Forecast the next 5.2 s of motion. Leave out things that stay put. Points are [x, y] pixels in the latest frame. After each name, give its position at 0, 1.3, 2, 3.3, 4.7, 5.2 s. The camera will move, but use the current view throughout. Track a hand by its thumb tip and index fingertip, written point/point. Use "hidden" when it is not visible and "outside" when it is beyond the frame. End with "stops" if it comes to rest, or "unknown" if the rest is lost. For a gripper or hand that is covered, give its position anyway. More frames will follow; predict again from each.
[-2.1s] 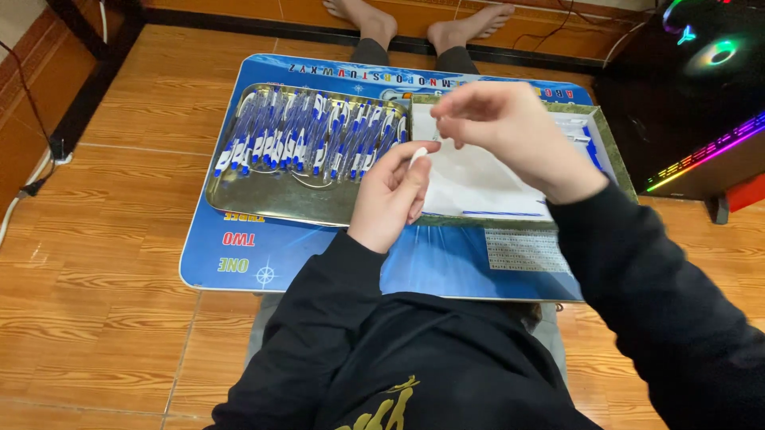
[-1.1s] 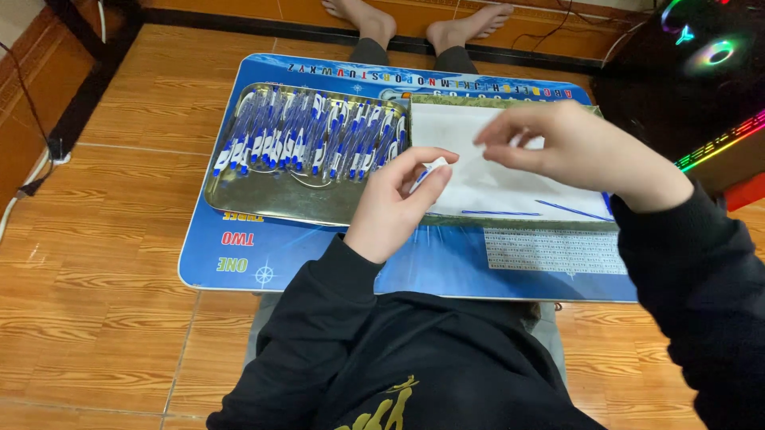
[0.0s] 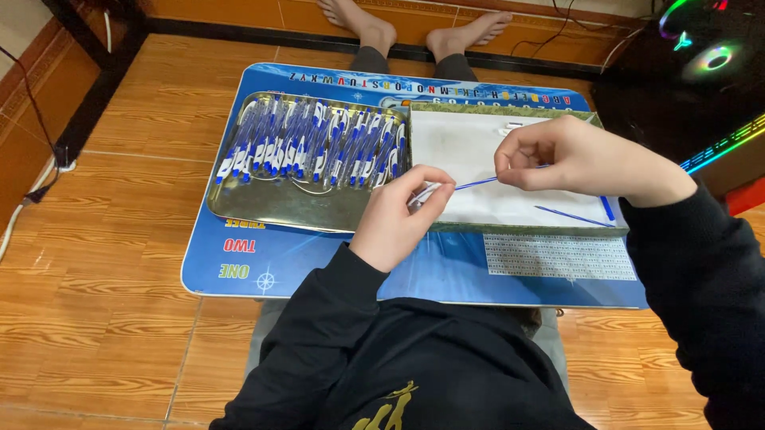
thin blue ink refill: [496, 179] [509, 140] hidden hidden hidden hidden
blue pen plunger: [576, 178] [576, 178] [576, 178] [572, 174] [492, 177] [487, 180]
left hand: [447, 189]/[452, 188] [455, 191]/[456, 192] [457, 195]/[460, 192] [459, 197]/[461, 196] [456, 193]/[466, 186] [464, 201]/[469, 189]
right hand: [503, 182]/[504, 185] [509, 138]/[518, 131] [577, 222]/[586, 212] [569, 183]/[575, 172] [490, 180]/[495, 173] [485, 187]/[490, 176]

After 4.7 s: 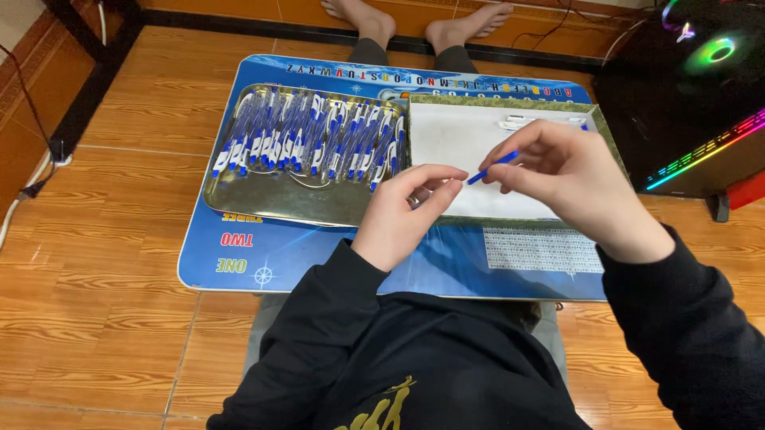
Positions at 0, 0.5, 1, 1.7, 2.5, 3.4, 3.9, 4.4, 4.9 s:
clear pen barrel with white clip: [421, 198] [427, 200] [430, 197] [417, 188] [393, 143] hidden hidden hidden hidden
blue pen plunger: [493, 168] [487, 171] [475, 176] [446, 167] [399, 122] hidden hidden hidden hidden
left hand: [455, 186]/[466, 178] [463, 193]/[469, 182] [461, 191]/[465, 181] [444, 172]/[458, 153] [386, 136]/[405, 136] [325, 148]/[334, 144] [344, 151]/[350, 156] [343, 150]/[352, 155] [477, 223]/[511, 186]
right hand: [490, 172]/[495, 165] [485, 179]/[490, 168] [488, 174]/[485, 168] [488, 157]/[473, 160] [486, 172]/[481, 177] [510, 125]/[503, 129] unknown

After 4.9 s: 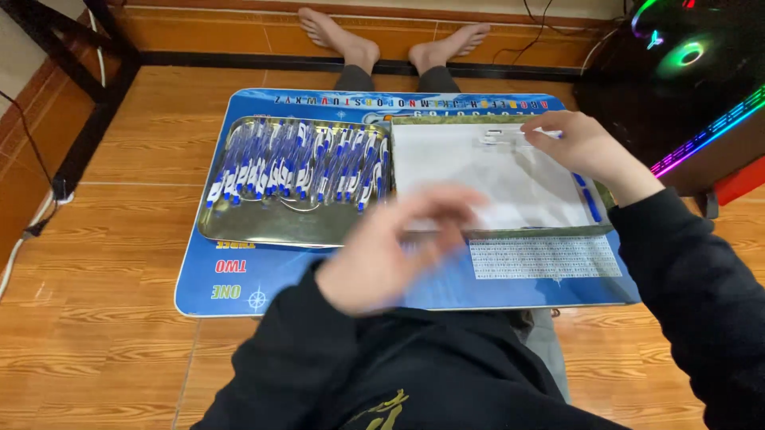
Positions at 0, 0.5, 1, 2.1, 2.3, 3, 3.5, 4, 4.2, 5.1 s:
clear pen barrel with white clip: [514, 142] [512, 147] [514, 149] [440, 148] [397, 157] [408, 168] [409, 175] [373, 180] [376, 181] [419, 203]
left hand: [445, 242]/[477, 205] outside/[635, 342] outside/[640, 365] [407, 166]/[421, 158] [378, 170]/[388, 155] [389, 177]/[400, 170] [397, 182]/[404, 173] [372, 168]/[389, 167] [389, 158]/[406, 142] [450, 189]/[454, 179]
right hand: [526, 132]/[518, 134] [519, 153]/[523, 138] [524, 155]/[528, 142] [434, 170]/[427, 155] [415, 162]/[415, 141] [413, 165]/[393, 149] [399, 166]/[395, 162] [406, 161]/[399, 147] [442, 125]/[429, 127] [462, 175]/[460, 172]

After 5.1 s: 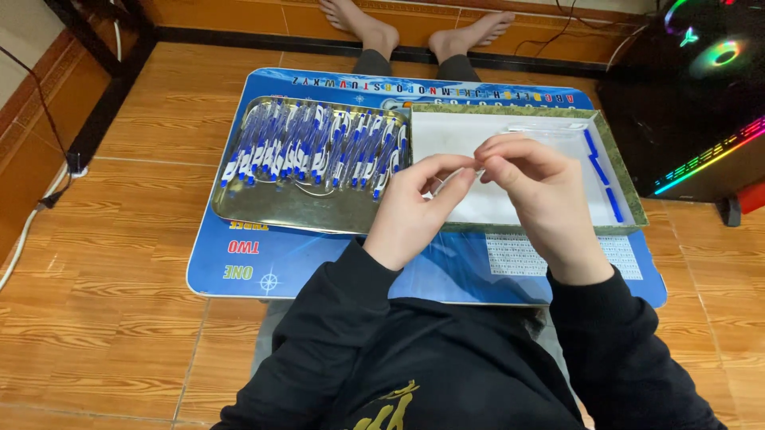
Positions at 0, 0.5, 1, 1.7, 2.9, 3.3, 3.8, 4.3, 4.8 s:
clear pen barrel with white clip: [445, 183] [442, 182] [444, 185] [410, 164] [438, 193] [439, 188] [440, 190] stops
left hand: [473, 172]/[478, 162] [470, 170]/[476, 160] [477, 176]/[482, 167] [430, 149]/[440, 142] [467, 189]/[470, 191] [465, 182]/[467, 186] stops
right hand: [487, 158]/[484, 155] [488, 160]/[481, 156] [488, 156]/[479, 155] [475, 226]/[476, 205] [532, 173]/[532, 166] [551, 162]/[544, 161] [545, 162]/[534, 162] [577, 210]/[581, 214] [579, 218]/[585, 235]

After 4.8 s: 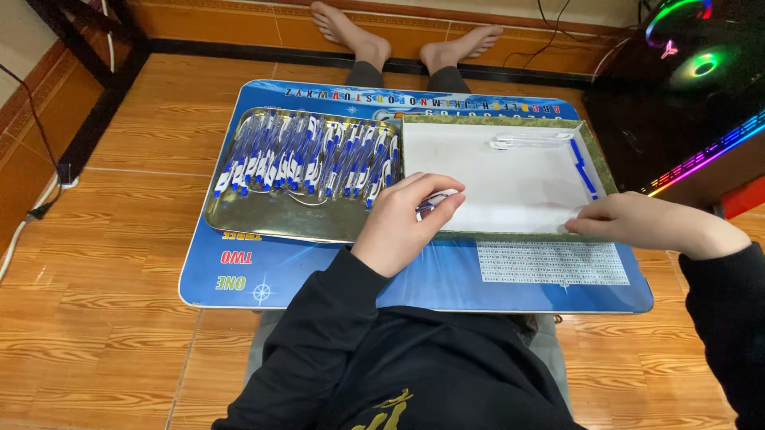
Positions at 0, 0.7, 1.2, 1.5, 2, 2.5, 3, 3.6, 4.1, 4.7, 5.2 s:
blue pen plunger: [587, 180] hidden hidden hidden hidden hidden [578, 176] [557, 178] [539, 173] [493, 177] [484, 184]
left hand: [456, 197]/[461, 192] [459, 203]/[465, 199] [459, 203]/[463, 199] [460, 205]/[464, 201] [459, 206]/[463, 202] [462, 209]/[467, 207] [462, 208]/[466, 207] [460, 207]/[465, 205] [454, 202]/[461, 198] [462, 197]/[470, 188] [462, 198]/[469, 188]
right hand: [567, 226]/[573, 242] [541, 206]/[539, 202] [528, 192]/[528, 166] [528, 180]/[529, 157] [517, 180]/[522, 155] [552, 193]/[566, 196] [575, 176]/[581, 173] [552, 181]/[566, 173] [541, 173]/[535, 164] [498, 178]/[509, 170] [487, 186]/[498, 180]

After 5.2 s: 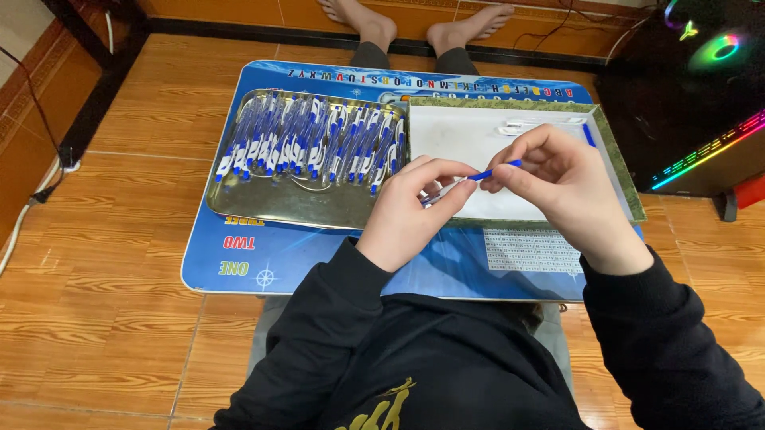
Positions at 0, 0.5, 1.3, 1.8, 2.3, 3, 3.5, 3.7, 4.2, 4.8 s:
clear pen barrel with white clip: [439, 192] [435, 192] [432, 186] [409, 165] [368, 153] hidden hidden hidden hidden hidden
blue pen plunger: [495, 171] [492, 167] [465, 173] hidden hidden hidden hidden hidden hidden hidden
left hand: [470, 186]/[477, 175] [470, 185]/[474, 178] [469, 177]/[468, 167] [427, 153]/[440, 146] [376, 119]/[382, 115] [323, 124]/[327, 119] [327, 137]/[328, 133] [335, 139]/[337, 136] [342, 144]/[344, 143] [343, 144]/[347, 145]
right hand: [496, 174]/[509, 167] [497, 171]/[503, 148] [482, 174]/[468, 177] [499, 171]/[483, 167] [492, 180]/[480, 179] [485, 188]/[472, 183] [480, 190]/[468, 186] [474, 201]/[463, 198] [493, 215]/[481, 213] [480, 209]/[469, 202]

